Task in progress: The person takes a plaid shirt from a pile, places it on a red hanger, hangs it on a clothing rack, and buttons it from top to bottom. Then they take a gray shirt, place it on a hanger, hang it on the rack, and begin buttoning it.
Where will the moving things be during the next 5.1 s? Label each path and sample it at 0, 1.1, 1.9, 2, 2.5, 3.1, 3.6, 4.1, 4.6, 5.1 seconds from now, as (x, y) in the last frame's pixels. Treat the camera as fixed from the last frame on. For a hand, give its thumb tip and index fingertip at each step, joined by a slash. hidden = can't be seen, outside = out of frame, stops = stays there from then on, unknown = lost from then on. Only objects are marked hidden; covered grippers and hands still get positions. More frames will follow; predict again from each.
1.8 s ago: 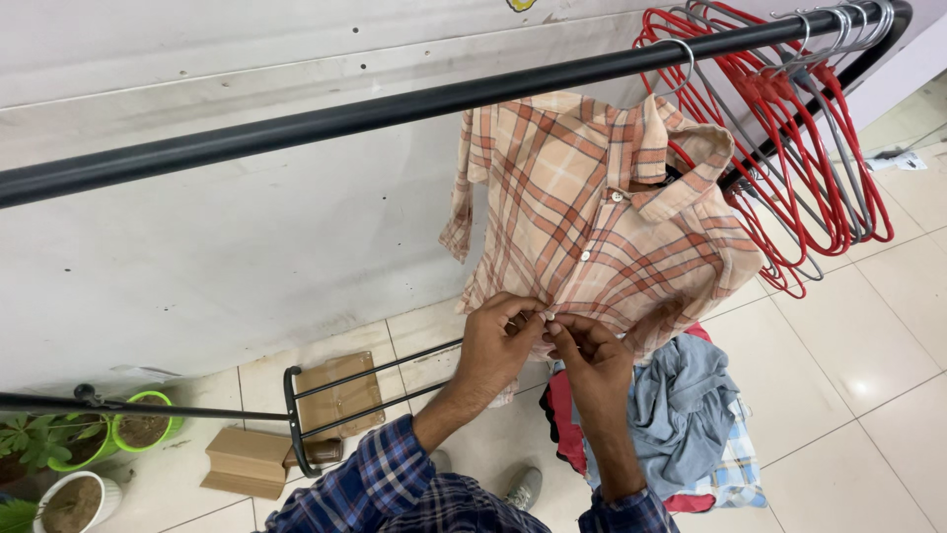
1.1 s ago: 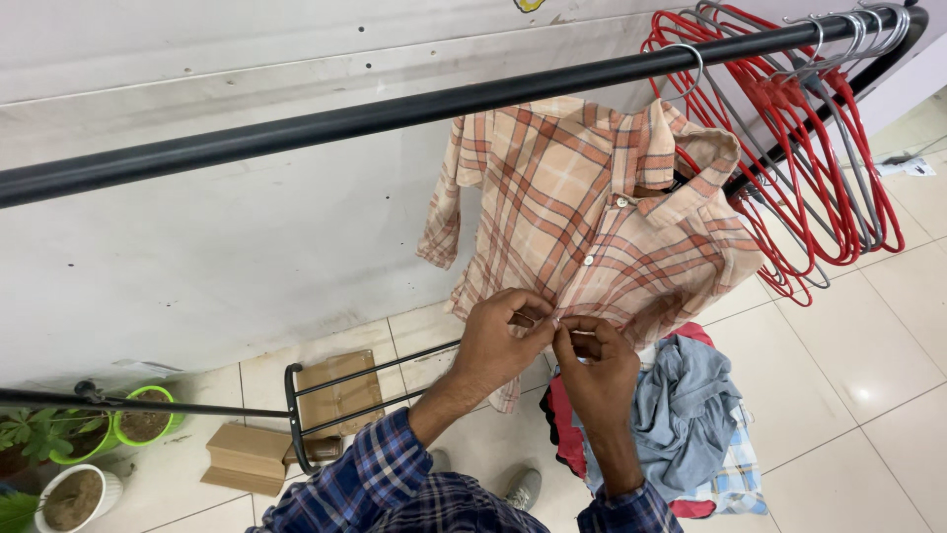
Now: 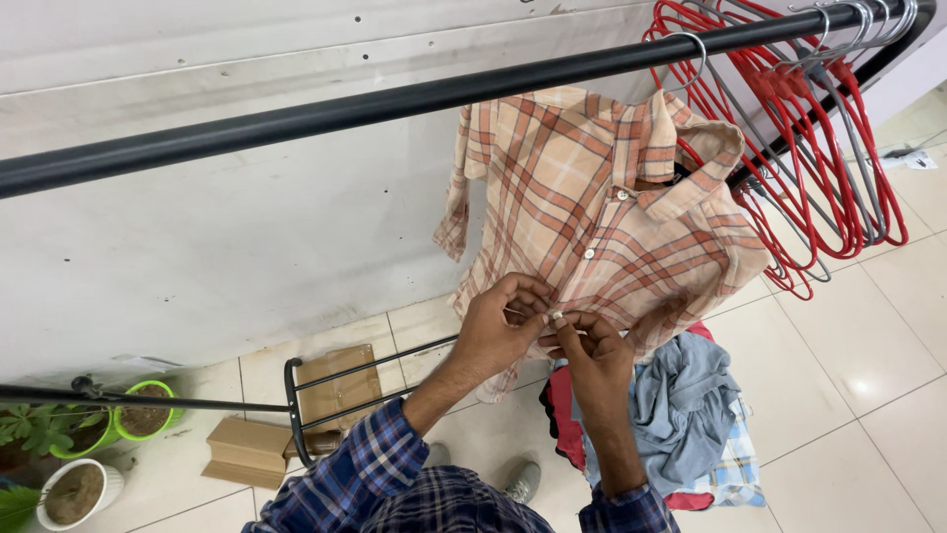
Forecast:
left hand: (546, 315)/(545, 294) (552, 335)/(547, 328) (523, 343)/(528, 328) (530, 341)/(532, 325) (559, 330)/(550, 317) (533, 345)/(517, 339) (527, 348)/(520, 337) (525, 353)/(510, 344) (517, 356)/(511, 344) (518, 363)/(518, 355)
right hand: (563, 322)/(557, 319) (544, 342)/(565, 326) (560, 344)/(563, 335) (561, 344)/(565, 337) (569, 348)/(572, 342) (553, 357)/(561, 355) (547, 357)/(552, 357) (543, 354)/(545, 365) (531, 359)/(534, 362) (531, 360)/(532, 359)

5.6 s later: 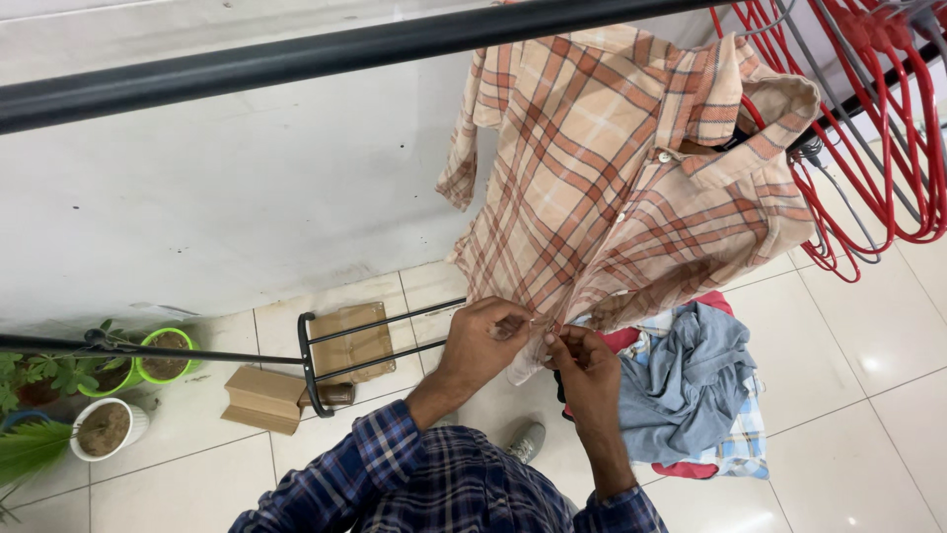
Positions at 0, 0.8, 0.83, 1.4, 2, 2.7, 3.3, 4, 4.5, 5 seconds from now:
left hand: (529, 328)/(527, 317) (547, 333)/(547, 321) (547, 333)/(547, 321) (553, 334)/(550, 320) (546, 329)/(546, 318) (545, 330)/(546, 325) (548, 327)/(548, 324) (523, 345)/(528, 330) (535, 338)/(535, 329) (522, 334)/(521, 325)
right hand: (550, 338)/(554, 333) (553, 341)/(553, 330) (553, 341)/(553, 329) (555, 340)/(557, 328) (554, 339)/(556, 329) (556, 334)/(557, 329) (551, 337)/(564, 321) (575, 336)/(577, 326) (573, 338)/(583, 323) (541, 347)/(546, 334)

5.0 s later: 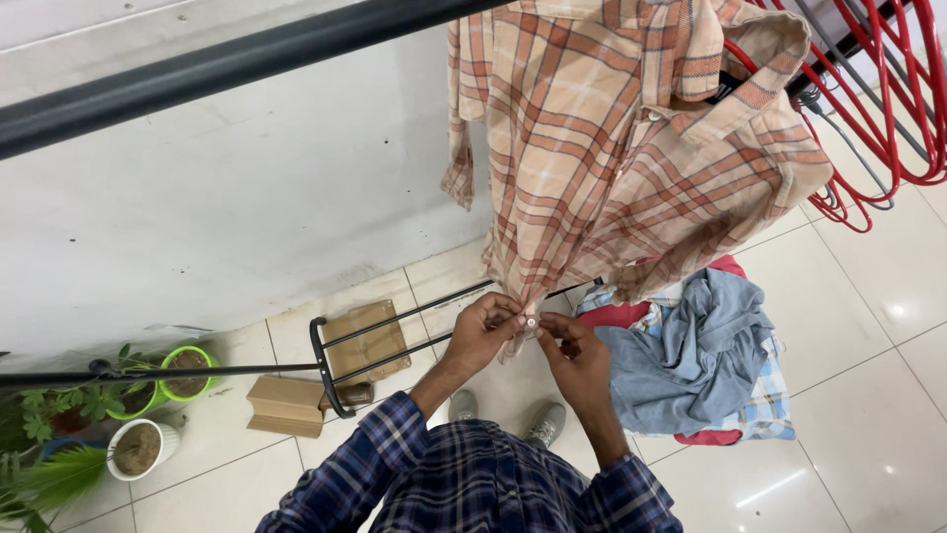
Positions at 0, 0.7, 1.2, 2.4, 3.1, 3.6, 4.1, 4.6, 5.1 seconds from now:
left hand: (520, 320)/(518, 312) (527, 328)/(523, 322) (516, 325)/(512, 323) (529, 315)/(533, 305) (541, 339)/(544, 329) (550, 361)/(549, 346) stops
right hand: (540, 332)/(544, 319) (530, 332)/(530, 327) (550, 316)/(555, 305) (546, 315)/(545, 326) (566, 341)/(557, 345) (569, 358)/(556, 357) (568, 357)/(555, 353) (570, 370)/(559, 353) (566, 369)/(561, 353)

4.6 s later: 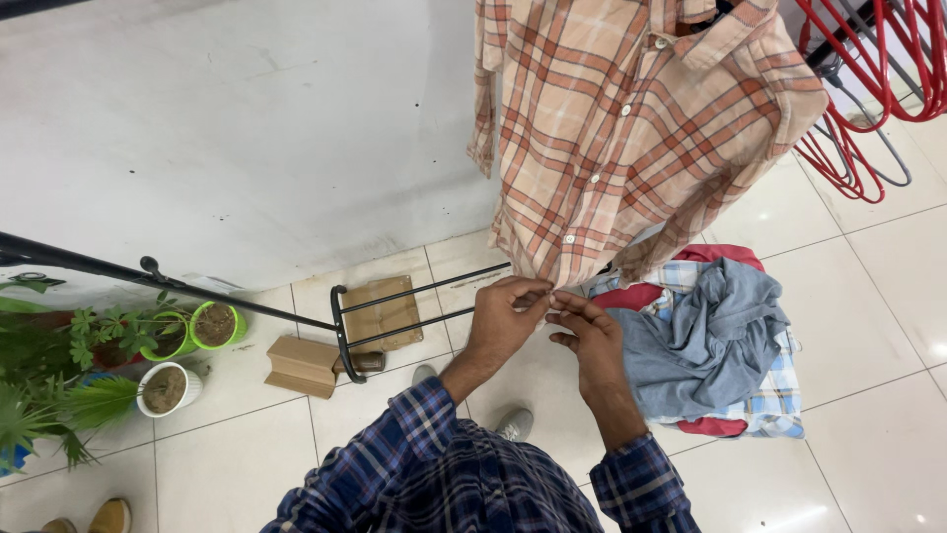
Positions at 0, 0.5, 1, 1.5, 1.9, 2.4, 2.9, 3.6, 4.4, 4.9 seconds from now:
left hand: (552, 300)/(550, 286) (550, 295)/(549, 285) (547, 302)/(545, 265) (550, 305)/(542, 302) (547, 303)/(543, 305) (544, 301)/(546, 311) (546, 305)/(547, 309) (549, 317)/(544, 318) (536, 324)/(537, 310) (526, 327)/(526, 324)
right hand: (567, 314)/(558, 299) (563, 310)/(559, 297) (555, 306)/(561, 304) (556, 308)/(562, 305) (557, 310)/(559, 306) (559, 314)/(557, 309) (565, 313)/(558, 315) (547, 322)/(561, 309) (563, 307)/(564, 302) (565, 311)/(565, 303)

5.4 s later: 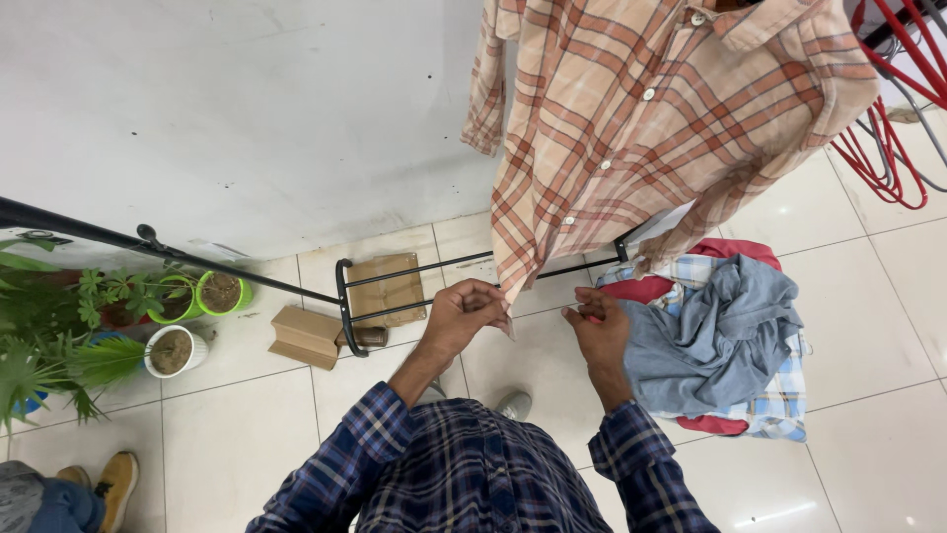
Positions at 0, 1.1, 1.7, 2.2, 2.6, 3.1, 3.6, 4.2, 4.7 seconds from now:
left hand: (504, 304)/(504, 300) (506, 301)/(510, 294) (524, 304)/(528, 288) (534, 304)/(537, 289) (534, 304)/(539, 293) (532, 301)/(536, 294) (536, 307)/(535, 293) (531, 296)/(530, 292) (536, 298)/(536, 295)
right hand: (564, 313)/(578, 293) (563, 300)/(561, 298) (555, 312)/(548, 307) (554, 309)/(542, 307) (562, 313)/(548, 306) (557, 319)/(549, 304) (552, 322)/(545, 304) (547, 322)/(541, 305) (543, 305)/(545, 302)

